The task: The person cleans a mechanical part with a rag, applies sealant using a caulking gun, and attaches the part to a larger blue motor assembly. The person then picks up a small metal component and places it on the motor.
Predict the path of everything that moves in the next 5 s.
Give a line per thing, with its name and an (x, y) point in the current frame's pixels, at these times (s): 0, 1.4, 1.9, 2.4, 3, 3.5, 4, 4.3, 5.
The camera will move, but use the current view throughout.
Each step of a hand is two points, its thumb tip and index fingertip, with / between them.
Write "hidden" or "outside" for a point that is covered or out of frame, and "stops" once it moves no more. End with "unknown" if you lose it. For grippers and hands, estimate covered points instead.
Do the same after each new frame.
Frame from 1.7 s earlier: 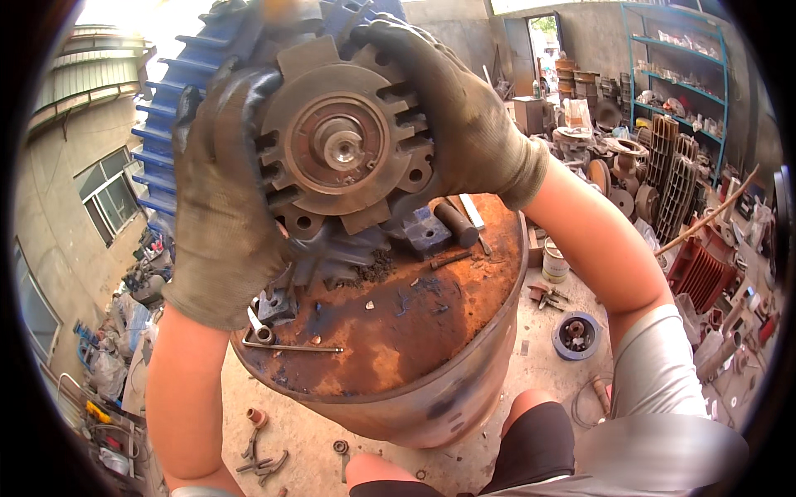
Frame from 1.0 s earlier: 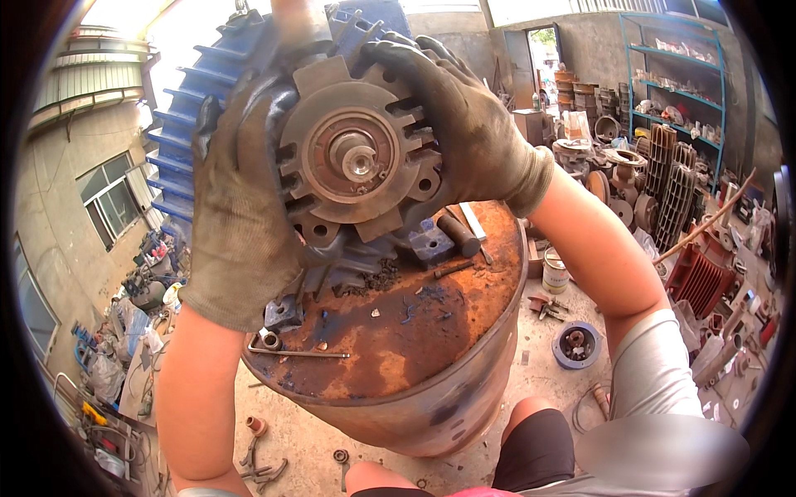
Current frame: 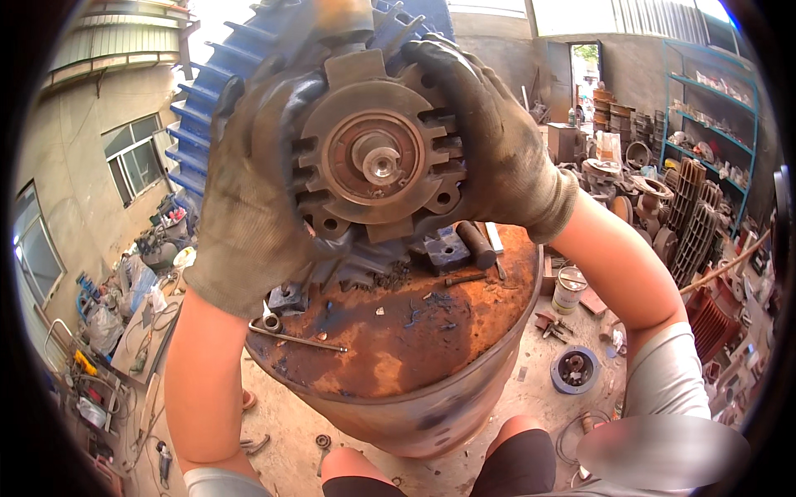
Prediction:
left hand: (331, 205)/(310, 80) (322, 216)/(322, 70) (326, 206)/(321, 76) (334, 195)/(319, 72) (353, 217)/(324, 67) (343, 210)/(304, 79) (324, 200)/(308, 71) (329, 202)/(315, 62) (338, 228)/(275, 76)
right hand: (410, 200)/(415, 46) (406, 200)/(426, 74) (416, 192)/(411, 65) (420, 190)/(405, 62) (422, 203)/(405, 41) (432, 182)/(386, 59) (428, 190)/(401, 64) (430, 191)/(408, 57) (430, 228)/(439, 47)

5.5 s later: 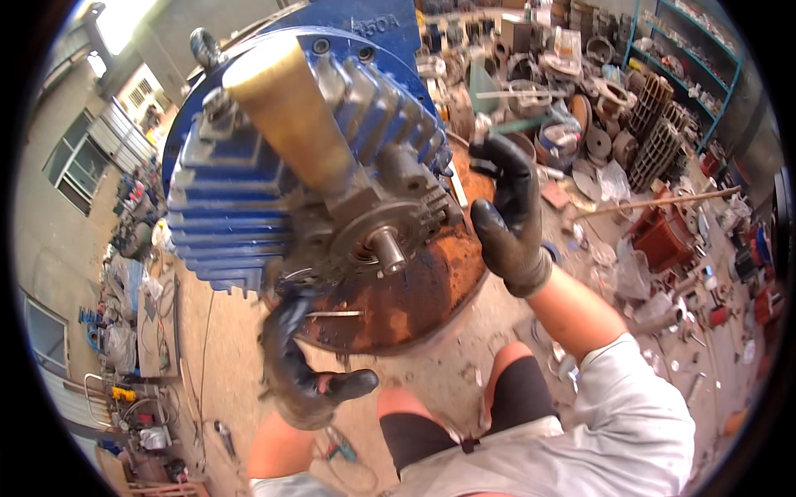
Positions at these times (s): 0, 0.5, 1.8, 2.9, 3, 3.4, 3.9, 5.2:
left hand: (375, 377)/(301, 295) (309, 249)/(371, 246) (407, 356)/(406, 325) (581, 446)/(610, 375) (647, 449)/(660, 411) unknown
right hand: (473, 205)/(494, 141) (411, 229)/(408, 228) (507, 289)/(479, 296) outside/(606, 414) (618, 493)/(637, 429) (655, 465)/(648, 439) (665, 488)/(634, 484) outside

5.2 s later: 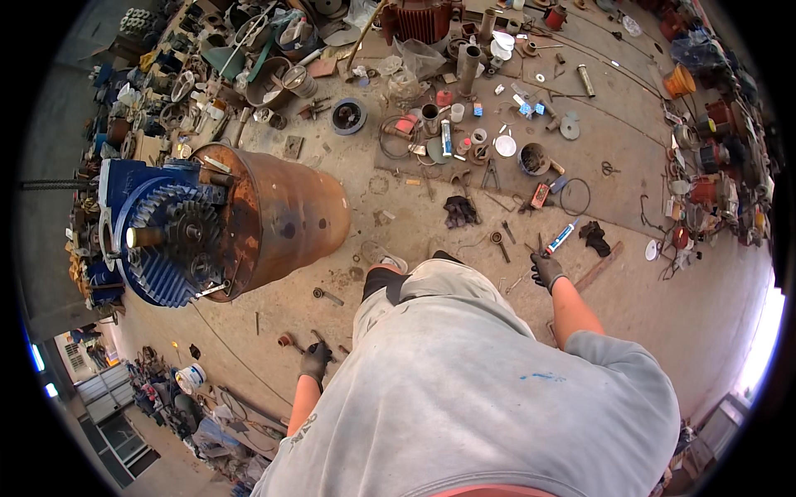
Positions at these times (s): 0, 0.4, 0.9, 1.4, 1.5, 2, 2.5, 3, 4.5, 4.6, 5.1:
blue round flanged housing: (348, 117) (348, 117) (348, 117) (348, 117) (348, 117) (348, 117) (348, 117) (348, 117) (355, 140) stops
left hand: (324, 341)/(328, 346) (335, 350)/(333, 350) (331, 339)/(332, 342) (315, 341)/(316, 347) (316, 320)/(315, 327) (382, 197)/(378, 199) (367, 163)/(353, 145) (353, 147)/(348, 134) (348, 145)/(348, 144) (349, 152)/(349, 152) (349, 131)/(353, 135)
right hand: (532, 255)/(533, 261) (535, 273)/(536, 283) (532, 279)/(531, 287) (520, 292)/(518, 301) (520, 295)/(519, 304) (522, 263)/(522, 269) (505, 264)/(506, 268) (514, 321)/(514, 330) (492, 323)/(487, 331) (494, 322)/(488, 330) (499, 329)/(498, 338)

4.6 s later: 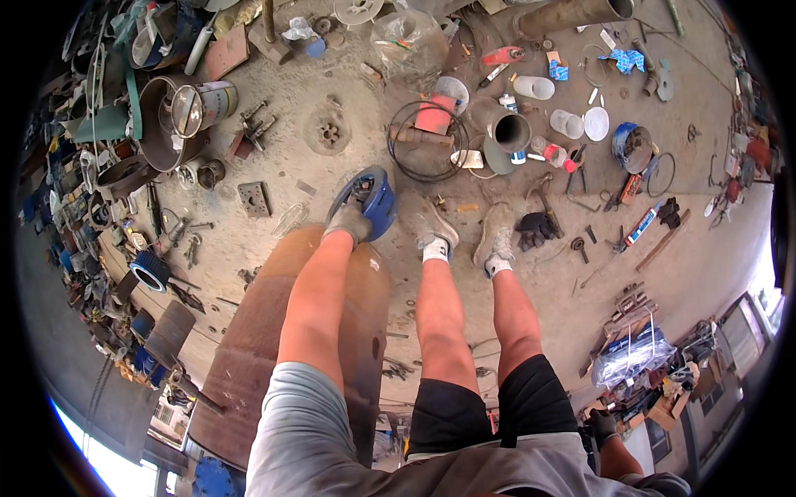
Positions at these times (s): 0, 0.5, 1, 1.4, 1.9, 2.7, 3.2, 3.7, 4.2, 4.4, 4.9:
blue round flanged housing: (364, 203) (354, 178) (365, 206) (368, 221) (382, 226) (399, 237) (474, 286) (494, 274) (501, 290) stops
left hand: (357, 216)/(355, 204) (335, 156)/(341, 153) (342, 200)/(348, 192) (361, 239)/(365, 229) (393, 243)/(392, 228) (398, 250)/(391, 234) (463, 292)/(457, 278) (491, 278)/(485, 267) (499, 294)/(481, 294) (535, 315)/(531, 305) (472, 259)/(463, 253)
right hand: (592, 409)/(585, 416) (595, 416)/(592, 418) (595, 413)/(593, 414) (606, 400)/(604, 403) (637, 392)/(634, 395) (580, 422)/(579, 421) (616, 348)/(618, 336) (607, 335)/(609, 325) (555, 352)/(560, 333) (560, 358)/(566, 331) (533, 300)/(544, 271)

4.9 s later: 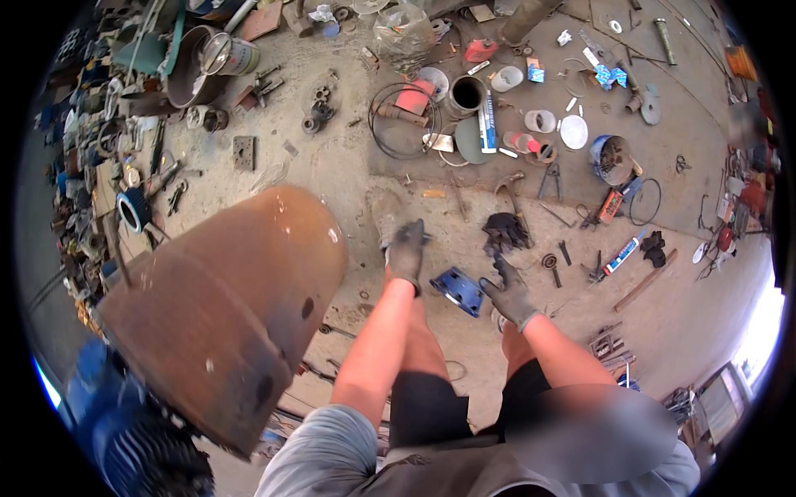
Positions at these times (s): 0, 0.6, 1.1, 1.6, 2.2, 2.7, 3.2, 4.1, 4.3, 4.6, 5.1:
black metal jaw coupling hub: (322, 113) (322, 113) (338, 162) (332, 173) (353, 270) hidden hidden outside outside outside outside
brown lobed coupling insert: (323, 94) (323, 94) (318, 97) (356, 127) (526, 335) (577, 467) outside outside outside outside outside
left hand: (421, 220)/(415, 221) (333, 122)/(306, 101) (356, 156)/(336, 160) (316, 181)/(334, 168) (313, 274)/(377, 233) unknown
right hand: (483, 282)/(500, 257) (458, 264)/(471, 256) (320, 103)/(317, 86) (348, 121)/(346, 117) (544, 319)/(535, 332) outside/(592, 483) unknown

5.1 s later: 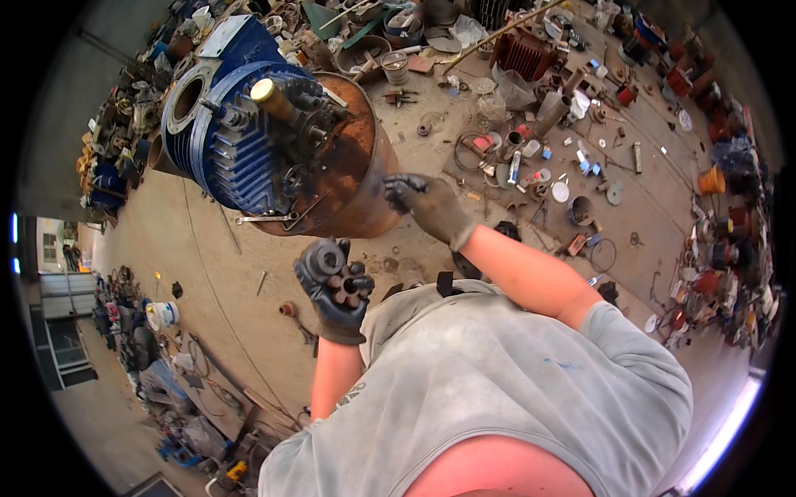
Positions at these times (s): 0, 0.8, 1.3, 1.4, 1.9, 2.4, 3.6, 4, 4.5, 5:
black metal jaw coupling hub: (325, 260) (277, 288) (278, 283) (277, 282) (279, 286) (280, 271) (373, 232) (381, 226) (362, 225) (357, 155)
brown lobed coupling insert: (350, 287) (292, 313) (294, 307) (294, 306) (296, 310) (295, 298) hidden hidden (259, 233) (197, 196)
left hand: (295, 265)/(330, 241) (253, 287)/(285, 275) (254, 282)/(284, 270) (254, 281)/(285, 269) (256, 285)/(287, 273) (256, 270)/(287, 259) (397, 251)/(370, 202) (372, 249)/(359, 187) (282, 226)/(252, 180) (170, 182)/(177, 151)
right hand: (396, 190)/(390, 186) (334, 142)/(333, 134) (336, 140)/(330, 133) (335, 139)/(329, 132) (338, 140)/(334, 133) (334, 142)/(331, 132) (391, 246)/(390, 202) (370, 276)/(372, 194) (373, 207)/(359, 210) (367, 127)/(353, 141)

